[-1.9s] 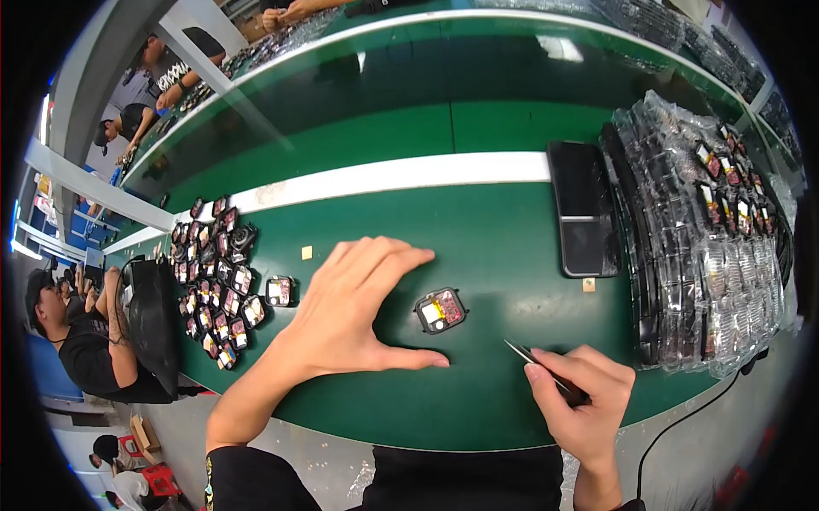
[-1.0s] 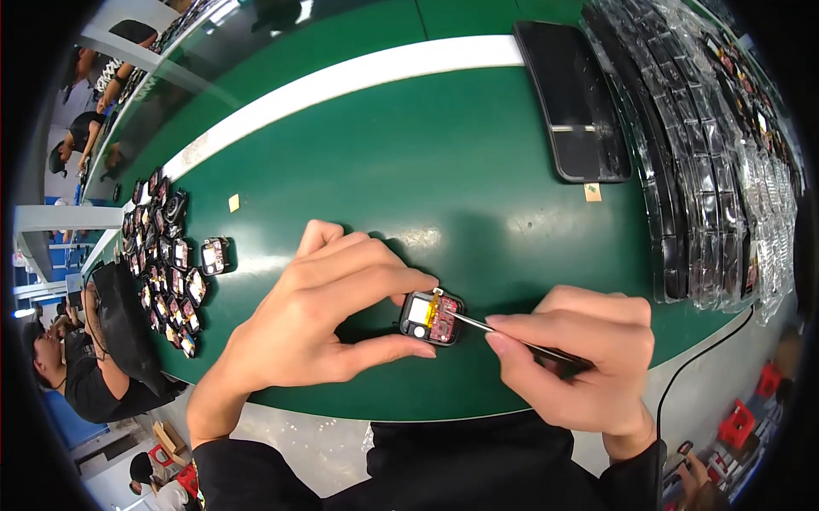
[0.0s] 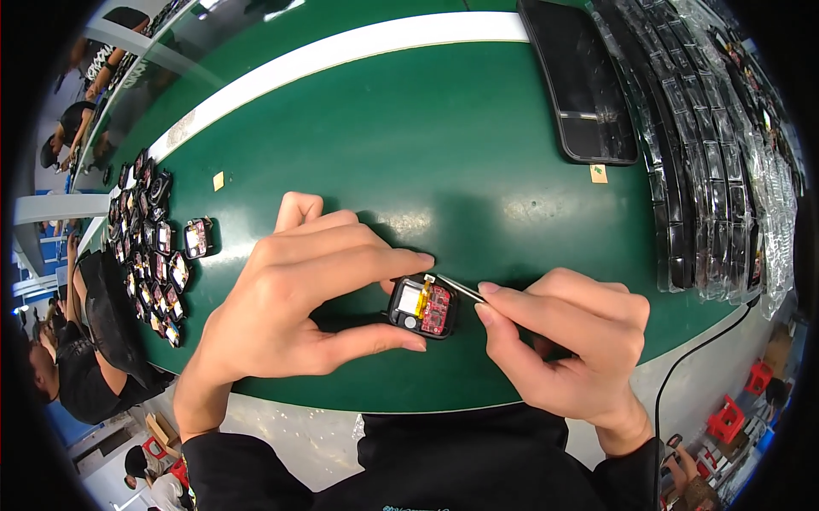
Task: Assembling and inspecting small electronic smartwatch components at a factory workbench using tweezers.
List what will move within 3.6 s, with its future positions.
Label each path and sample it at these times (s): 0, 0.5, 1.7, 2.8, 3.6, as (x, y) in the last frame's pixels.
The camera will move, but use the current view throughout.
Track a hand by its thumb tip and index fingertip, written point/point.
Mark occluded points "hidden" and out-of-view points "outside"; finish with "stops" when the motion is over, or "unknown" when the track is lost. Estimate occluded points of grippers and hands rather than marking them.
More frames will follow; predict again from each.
metal tweezers: (493, 307) (484, 312) (486, 325) (484, 329) (481, 330)
open black smartwatch body: (422, 307) (422, 310) (412, 322) (416, 331) (404, 324)
left hand: (406, 354)/(412, 271) (403, 352)/(409, 274) (397, 368)/(410, 301) (403, 374)/(415, 307) (394, 363)/(406, 303)
right hand: (494, 312)/(491, 294) (485, 310)/(482, 297) (482, 324)/(477, 310) (482, 327)/(475, 314) (486, 328)/(480, 317)

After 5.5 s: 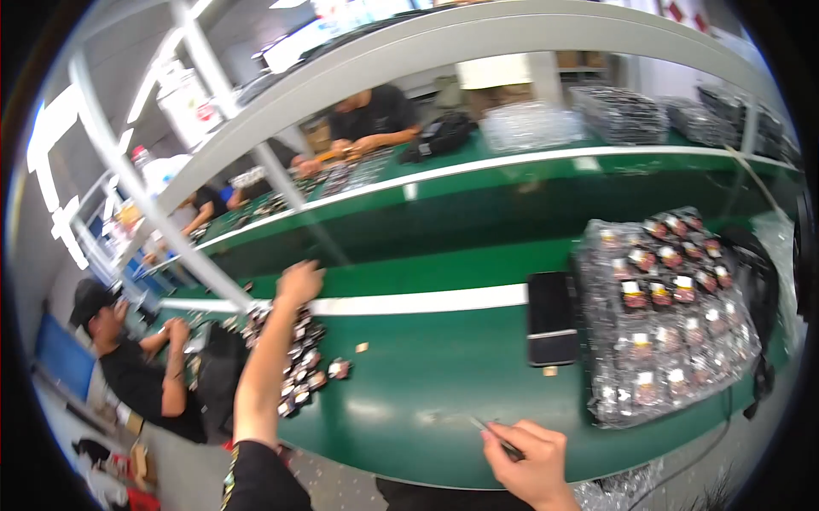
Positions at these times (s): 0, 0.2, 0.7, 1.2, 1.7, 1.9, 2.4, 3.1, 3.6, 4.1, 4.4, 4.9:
metal tweezers: (496, 438) (485, 439) (508, 429) (505, 432) (485, 434) (483, 432) (479, 430) (477, 433) (478, 437) (476, 438) (473, 439) (505, 437)
open black smartwatch body: hidden hidden (444, 391) (442, 402) (447, 425) (447, 428) (447, 427) (442, 430) (441, 431) (440, 435) (437, 434) (439, 414)
left hand: (336, 269)/(334, 256) (284, 285)/(288, 276) (451, 416)/(460, 390) (434, 424)/(449, 389) (434, 450)/(452, 410) (432, 451)/(449, 410) (433, 451)/(445, 409) (425, 455)/(444, 415) (425, 456)/(447, 416) (426, 457)/(443, 422) (425, 456)/(441, 420) (433, 429)/(443, 397)
right hand: (483, 439)/(491, 421) (474, 435)/(477, 422) (499, 425)/(503, 414) (500, 431)/(501, 419) (477, 433)/(474, 423) (478, 432)/(475, 423) (479, 432)/(478, 419) (479, 435)/(476, 422) (479, 438)/(475, 425) (477, 440)/(472, 427) (473, 440)/(470, 427) (495, 436)/(499, 425)

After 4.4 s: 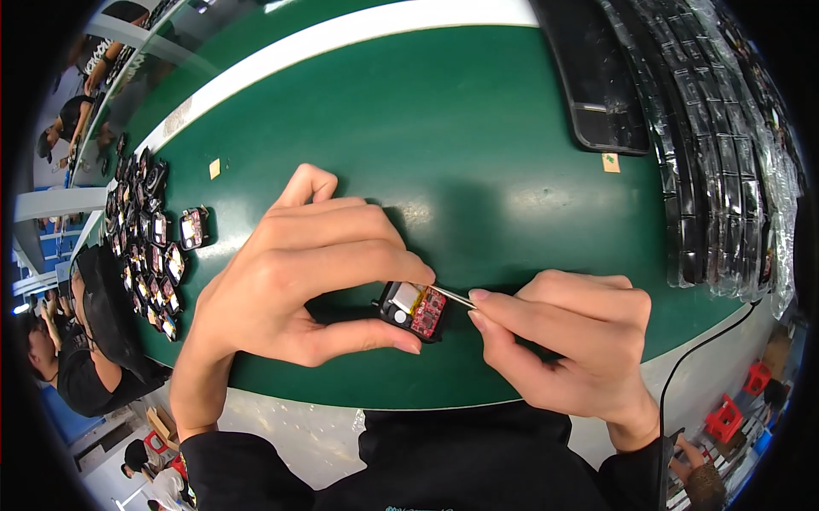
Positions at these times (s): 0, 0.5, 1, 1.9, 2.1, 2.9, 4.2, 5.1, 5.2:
metal tweezers: (493, 314) (562, 313) (551, 304) (548, 305) (548, 306) (546, 305) (573, 292) (540, 302) (536, 300)
open black smartwatch body: (413, 309) (410, 266) hidden hidden hidden hidden hidden hidden hidden
open black smartwatch body: hidden hidden hidden hidden hidden hidden (438, 220) (454, 292) (455, 293)
left hand: (402, 357)/(415, 278) (401, 294)/(408, 226) unknown
right hand: (489, 311)/(487, 295) (543, 312)/(553, 290) (535, 302)/(539, 278) (528, 305)/(536, 275) (529, 304)/(538, 275) (525, 307)/(530, 279) (554, 282)/(564, 260) (528, 303)/(525, 283) (525, 304)/(522, 283)

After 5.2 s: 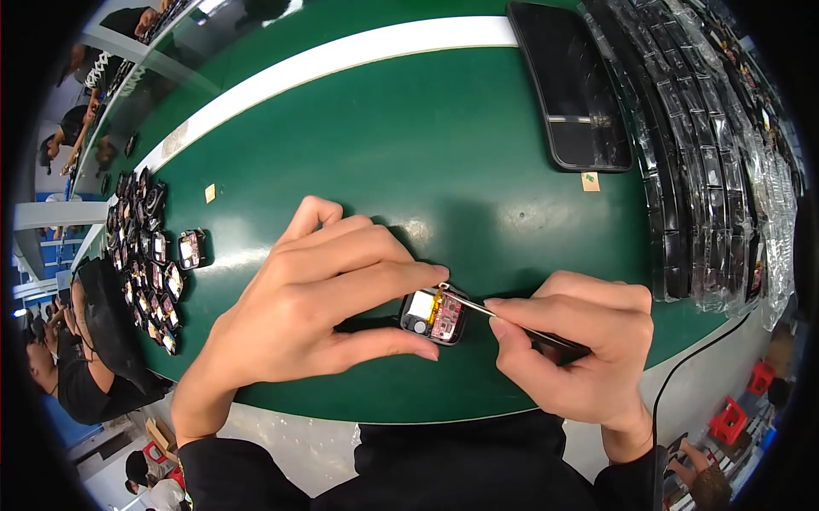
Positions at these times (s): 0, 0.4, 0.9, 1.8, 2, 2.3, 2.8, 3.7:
metal tweezers: (512, 322) (504, 320) (500, 318) (497, 329) (498, 332) (527, 320) (522, 319) (521, 313)
open black smartwatch body: (434, 316) (430, 316) (432, 311) (425, 328) (423, 326) (422, 311) (546, 216) outside
left hand: (415, 366)/(430, 279) (412, 369)/(424, 276) (419, 359)/(418, 277) (411, 375)/(422, 303) (409, 373)/(419, 301) (412, 349)/(423, 283) (510, 260)/(547, 144) (660, 19)/outside
right hand: (502, 325)/(497, 306) (500, 325)/(499, 306) (500, 318)/(497, 298) (497, 334)/(489, 315) (494, 335)/(488, 316) (517, 325)/(519, 302) (506, 324)/(512, 293) (508, 317)/(511, 290)

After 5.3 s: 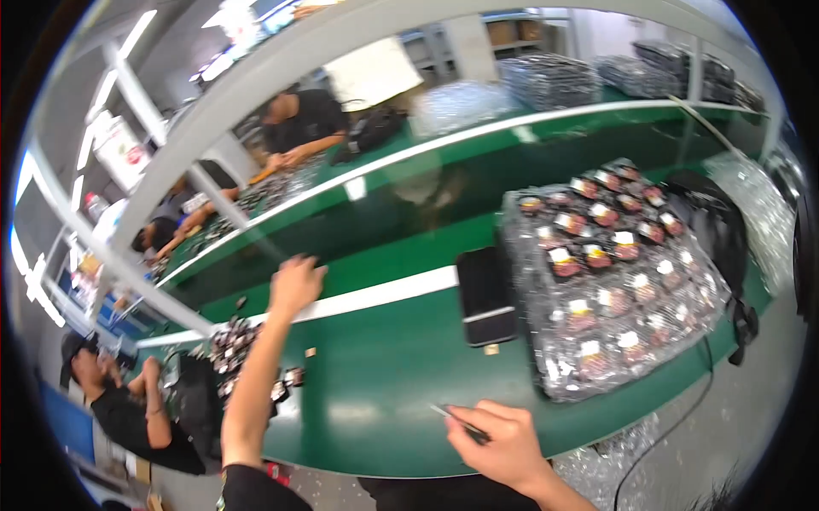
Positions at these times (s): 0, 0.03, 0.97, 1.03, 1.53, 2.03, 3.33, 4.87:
metal tweezers: (461, 423) (458, 422) (466, 413) (465, 412) (458, 419) (449, 419) (446, 426) (444, 429)
open black smartwatch body: hidden hidden (399, 392) (401, 393) (415, 415) (412, 416) (408, 424) (406, 426)
left hand: (329, 269)/(322, 255) (313, 275)/(307, 263) (399, 415)/(401, 373) (398, 416)/(403, 375) (408, 439)/(419, 399) (405, 444)/(414, 399) (396, 452)/(410, 411) (398, 451)/(407, 415)

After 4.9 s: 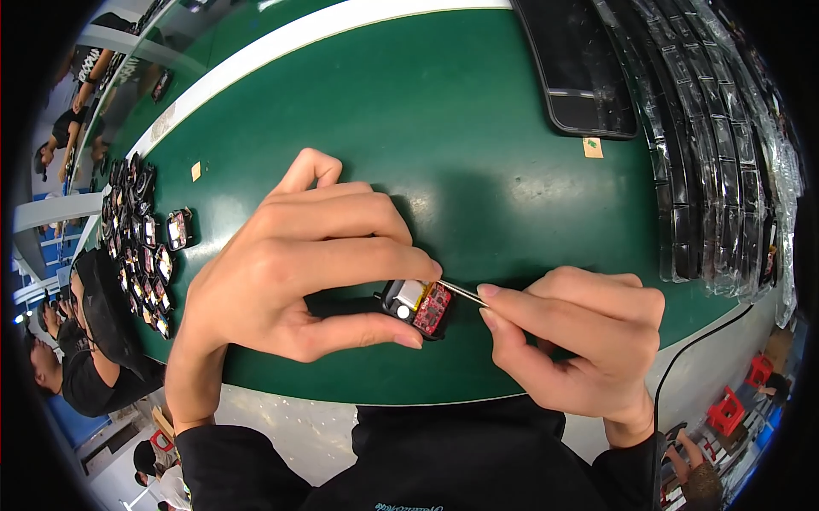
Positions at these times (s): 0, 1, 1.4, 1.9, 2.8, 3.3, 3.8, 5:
metal tweezers: (499, 310) (524, 293) (506, 289) (523, 296) (540, 284) (529, 297) (497, 299) (484, 308)
open black smartwatch body: (417, 305) outside (702, 3) hidden hidden hidden hidden hidden
open black smartwatch body: hidden hidden hidden hidden (391, 243) (417, 281) (417, 293) (404, 306)
left hand: (403, 358)/(415, 275) (612, 41)/outside unknown
right hand: (501, 311)/(494, 292) (504, 295)/(513, 267) (496, 292)/(500, 265) (503, 296)/(509, 269) (520, 278)/(525, 250) (520, 292)/(520, 265) (491, 300)/(484, 281) (490, 311)/(477, 291)

